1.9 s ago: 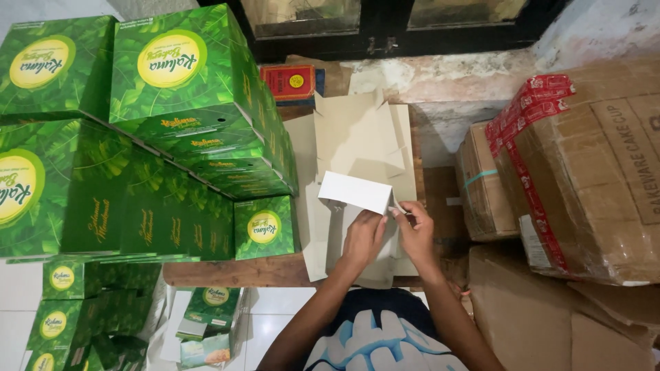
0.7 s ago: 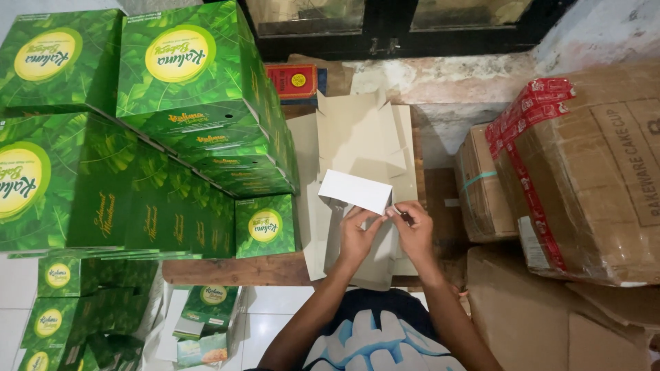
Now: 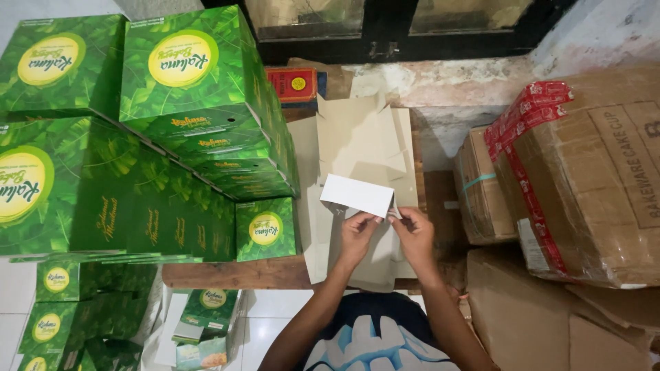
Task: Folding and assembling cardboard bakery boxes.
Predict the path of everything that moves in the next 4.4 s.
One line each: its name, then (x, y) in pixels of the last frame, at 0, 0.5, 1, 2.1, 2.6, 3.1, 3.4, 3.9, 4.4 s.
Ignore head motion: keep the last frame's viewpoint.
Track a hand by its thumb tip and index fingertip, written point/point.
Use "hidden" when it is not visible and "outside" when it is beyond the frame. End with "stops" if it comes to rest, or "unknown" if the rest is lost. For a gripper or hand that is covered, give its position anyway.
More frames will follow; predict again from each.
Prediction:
small green bakery box with white bottom: (358, 207) (355, 209) (353, 208) (354, 207) (356, 203) (358, 205) (363, 203) (364, 212) (372, 208)
left hand: (380, 220)/(382, 215) (376, 219)/(379, 216) (375, 216)/(378, 212) (376, 216)/(377, 212) (381, 214)/(381, 212) (383, 213)/(384, 208) (387, 211)/(389, 206) (386, 213)/(387, 207) (387, 236)/(388, 237)
right hand: (389, 219)/(392, 213) (390, 218)/(394, 214) (387, 219)/(390, 214) (387, 216)/(389, 214) (392, 217)/(396, 212) (392, 216)/(394, 211) (391, 218)/(396, 209) (401, 214)/(405, 205) (400, 209)/(413, 191)

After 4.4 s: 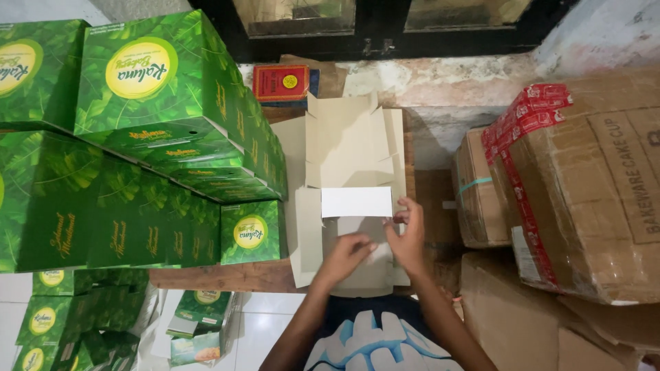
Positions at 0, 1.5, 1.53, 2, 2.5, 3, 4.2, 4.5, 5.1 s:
small green bakery box with white bottom: (357, 216) (357, 257) (358, 257) (359, 254) (360, 253) (358, 254) (357, 231) (358, 229) (364, 233)
left hand: (372, 246)/(373, 247) (319, 260)/(318, 246) (319, 260)/(318, 247) (318, 271)/(317, 243) (316, 285)/(318, 245) (318, 276)/(317, 240) (297, 246)/(299, 227) (323, 247)/(314, 233) (330, 248)/(321, 223)
right hand: (386, 219)/(400, 201) (382, 284)/(370, 242) (381, 288)/(371, 242) (378, 282)/(378, 241) (375, 273)/(380, 236) (374, 289)/(377, 244) (417, 234)/(392, 231) (385, 232)/(393, 235) (385, 239)/(389, 224)

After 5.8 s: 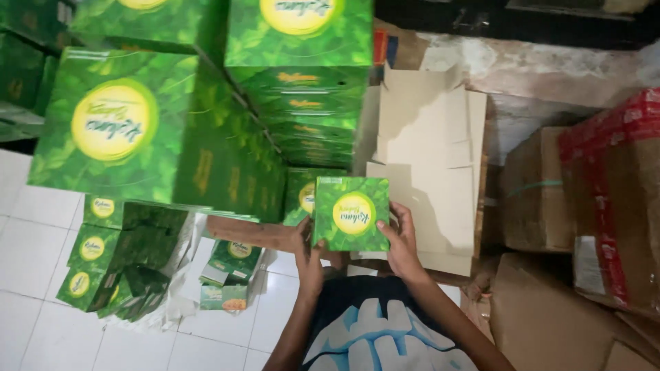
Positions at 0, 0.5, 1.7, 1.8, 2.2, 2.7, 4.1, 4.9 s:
small green bakery box with white bottom: (352, 213) (317, 200) (320, 193) stops
unfolded bakery box blank, beige inside: (421, 163) (421, 163) (421, 163) (421, 163) (445, 181) (446, 178) (428, 160) (429, 161)
left hand: (322, 242)/(310, 217) (285, 231)/(283, 225) (296, 240)/(298, 236) (313, 247)/(318, 245) (390, 254)/(380, 251) (424, 246)/(414, 224) (396, 213)/(390, 201) (465, 233)/(460, 220)
right hand: (379, 224)/(388, 204) (342, 208)/(348, 189) (372, 210)/(379, 196) (395, 212)/(399, 201) (480, 237)/(508, 226) (479, 245)/(489, 235) (468, 212)/(467, 221) (481, 209)/(483, 214)

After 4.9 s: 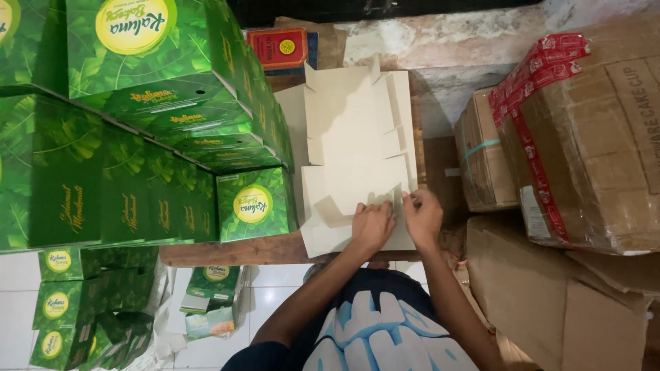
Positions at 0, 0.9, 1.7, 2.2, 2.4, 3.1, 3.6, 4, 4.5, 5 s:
left hand: (395, 219)/(388, 207) (394, 212)/(382, 209) (389, 212)/(385, 210) (389, 212)/(385, 210) (388, 212)/(384, 209) (387, 210)/(384, 210) (389, 210)/(385, 203) (376, 208)/(376, 200) (322, 210)/(317, 201) (327, 215)/(319, 207)
right hand: (403, 194)/(408, 198) (391, 211)/(392, 216) (392, 214)/(389, 216) (390, 213)/(390, 219) (388, 212)/(390, 221) (392, 219)/(393, 215) (388, 221)/(398, 217) (401, 215)/(409, 216) (396, 210)/(411, 211) (345, 226)/(353, 224)

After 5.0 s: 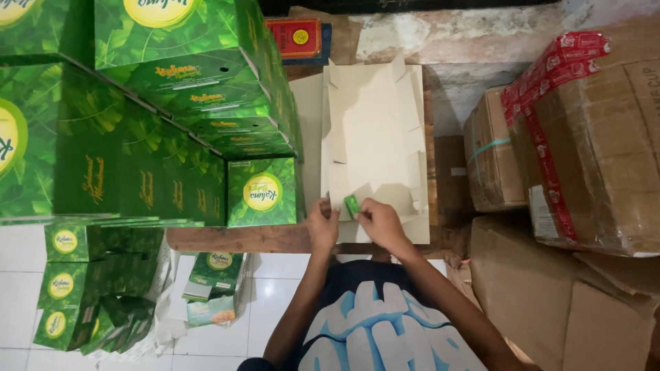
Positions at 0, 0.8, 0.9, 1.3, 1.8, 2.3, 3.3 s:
unfolded bakery box blank, beige inside: (375, 146) (380, 144) (378, 143) (380, 145) (381, 146) (393, 147) (375, 146)
left hand: (335, 206)/(327, 198) (346, 206)/(342, 205) (348, 207)/(344, 204) (356, 211)/(349, 207) (359, 213)/(349, 210) (360, 214)/(359, 209) (362, 220)/(353, 217)
right hand: (354, 217)/(361, 215) (377, 199)/(383, 205) (374, 201)/(380, 206) (362, 212)/(364, 214) (361, 210)/(363, 212) (364, 213)/(365, 210) (364, 214)/(362, 215)

